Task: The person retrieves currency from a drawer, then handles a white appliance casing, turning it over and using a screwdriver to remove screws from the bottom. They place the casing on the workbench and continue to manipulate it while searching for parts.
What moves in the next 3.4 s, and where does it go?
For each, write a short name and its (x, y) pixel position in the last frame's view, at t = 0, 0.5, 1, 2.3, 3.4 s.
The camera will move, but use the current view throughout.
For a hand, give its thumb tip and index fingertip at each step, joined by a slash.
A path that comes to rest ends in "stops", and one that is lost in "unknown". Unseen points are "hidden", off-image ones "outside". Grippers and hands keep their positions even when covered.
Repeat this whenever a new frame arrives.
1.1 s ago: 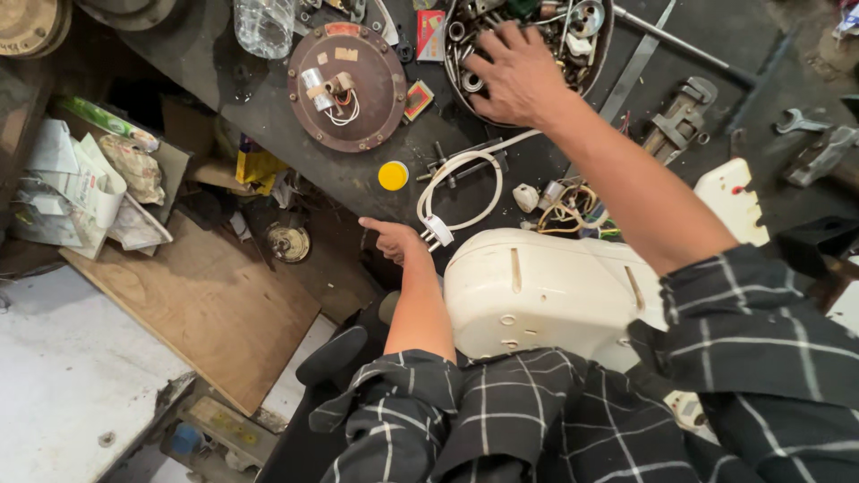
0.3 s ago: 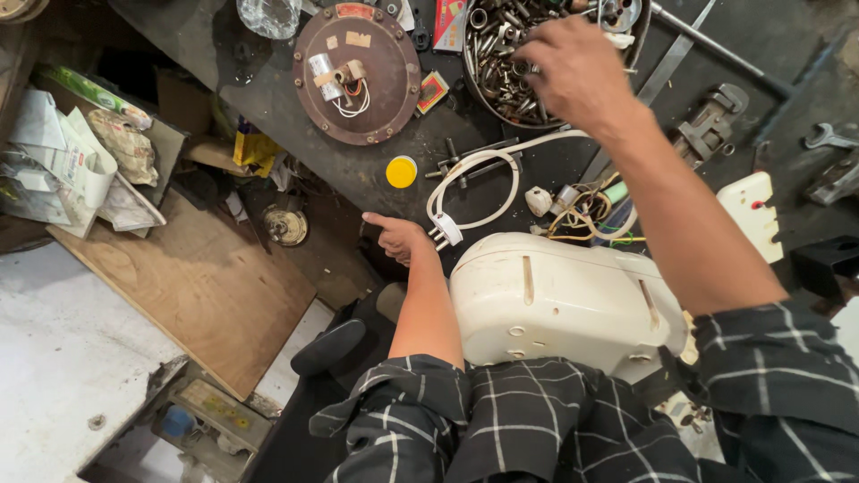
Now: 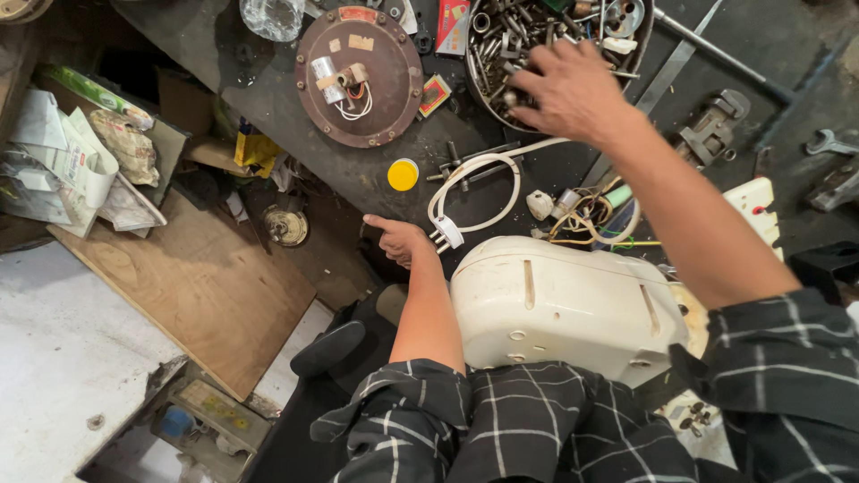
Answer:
green plastic and metal part: (557, 4) (557, 4) (557, 4) (557, 4) (535, 12)
right hand: (514, 110)/(516, 77) (581, 100)/(588, 76) (537, 128)/(509, 95) (568, 91)/(556, 76) (537, 46)/(527, 4)

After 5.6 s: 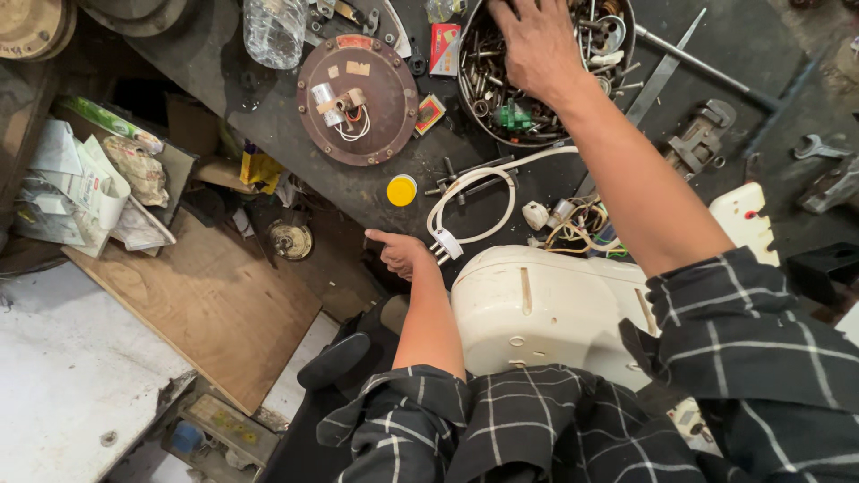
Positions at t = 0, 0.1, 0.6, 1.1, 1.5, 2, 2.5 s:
green plastic and metal part: (513, 118) (513, 118) (533, 130) stops
right hand: (512, 36)/(488, 1) (502, 55)/(488, 33) (562, 96)/(562, 87) (517, 54)/(493, 34) (548, 77)/(546, 70) (541, 66)/(523, 52) (579, 58)/(568, 34)

